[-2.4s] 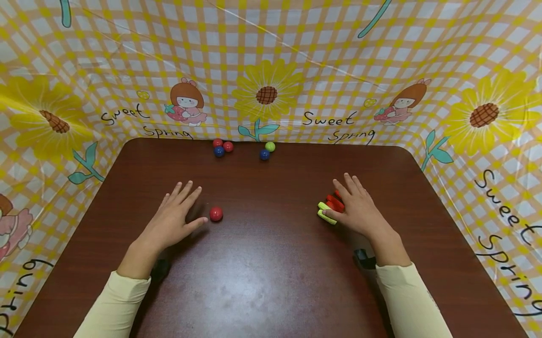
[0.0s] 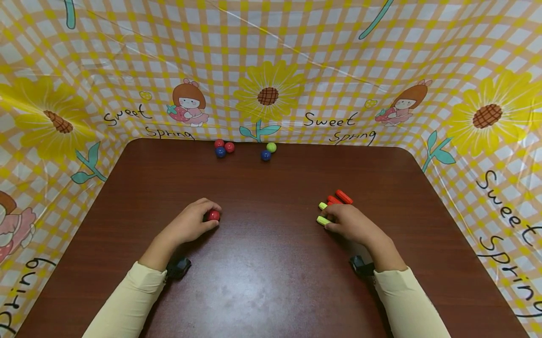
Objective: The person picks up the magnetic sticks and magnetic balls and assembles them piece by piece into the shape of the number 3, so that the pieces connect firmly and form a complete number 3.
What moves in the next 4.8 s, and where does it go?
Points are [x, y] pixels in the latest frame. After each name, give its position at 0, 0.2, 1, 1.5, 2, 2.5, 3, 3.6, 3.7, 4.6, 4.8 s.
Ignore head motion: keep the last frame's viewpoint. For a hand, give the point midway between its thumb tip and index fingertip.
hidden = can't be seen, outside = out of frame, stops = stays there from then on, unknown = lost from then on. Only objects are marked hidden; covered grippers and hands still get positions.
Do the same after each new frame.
red magnetic ball: [214, 216] [214, 216] [218, 217] [226, 219] [236, 222] [242, 225] [246, 228] [246, 228] [245, 227] [243, 227] [240, 226]
yellow magnetic stick: [324, 222] [324, 222] [311, 215] [298, 215] [280, 221] [268, 227] [264, 228] [263, 228] [262, 228] stops
left hand: [235, 216] [235, 216] [240, 216] [247, 218] [255, 223] [261, 226] [265, 228] [269, 227] [269, 228] [266, 229] [264, 228]
right hand: [337, 222] [337, 222] [324, 216] [311, 215] [294, 222] [283, 227] [278, 229] [277, 229] [276, 229] [274, 229] [277, 221]

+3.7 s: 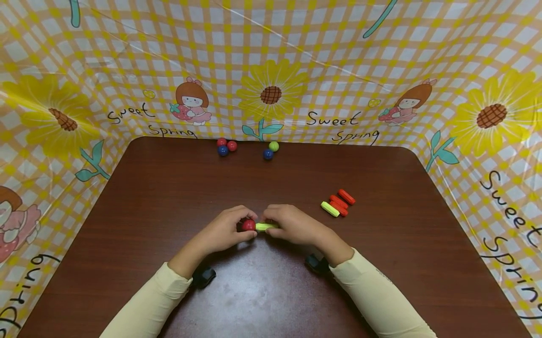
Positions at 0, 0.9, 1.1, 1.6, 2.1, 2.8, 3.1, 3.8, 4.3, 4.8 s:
blue magnetic ball: [268, 154] [268, 154] [268, 154] [268, 154] [268, 154] [268, 155] [267, 156] [265, 163] [269, 181] [277, 212]
right hand: [279, 228] [277, 228] [279, 220] [286, 183] [283, 166] [282, 157] [280, 157] [279, 163] [283, 181] [290, 211]

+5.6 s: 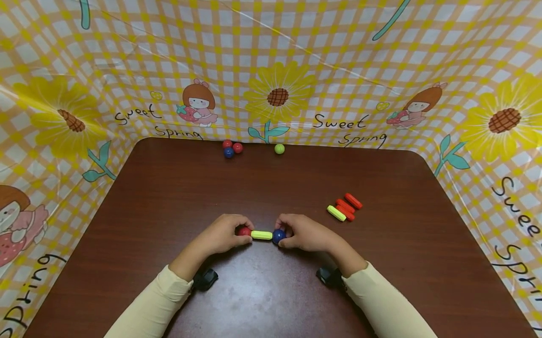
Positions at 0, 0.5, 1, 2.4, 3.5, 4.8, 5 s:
yellow magnetic stick: [336, 213] [336, 213] [336, 213] [335, 212] [332, 216] [311, 217] [305, 216]
right hand: [292, 237] [292, 237] [299, 232] [343, 213] [342, 217] [324, 213] [318, 212]

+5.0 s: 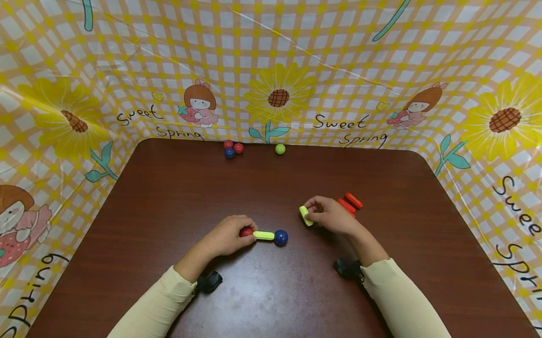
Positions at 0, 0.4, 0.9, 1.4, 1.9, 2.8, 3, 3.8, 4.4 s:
yellow magnetic stick: [306, 216] [297, 215] [284, 217] [280, 218] stops
right hand: [319, 212] [311, 211] [299, 213] [296, 215] [296, 216] [300, 192] [299, 179] [297, 151] [294, 149]

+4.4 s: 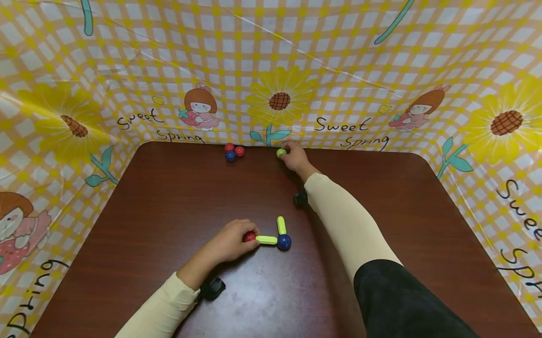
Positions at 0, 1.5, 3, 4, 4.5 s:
lime green magnetic ball: [281, 153] [285, 198] [282, 208] stops
right hand: [296, 151] [299, 194] [296, 206] stops

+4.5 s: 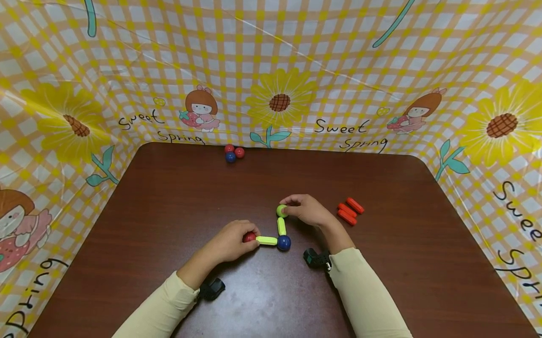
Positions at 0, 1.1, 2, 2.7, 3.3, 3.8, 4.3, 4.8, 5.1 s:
left hand: [273, 240] [298, 239] stops
right hand: [295, 208] [294, 208] [294, 208] [295, 208] [301, 203] [331, 202] [359, 211] [358, 215] [357, 216]

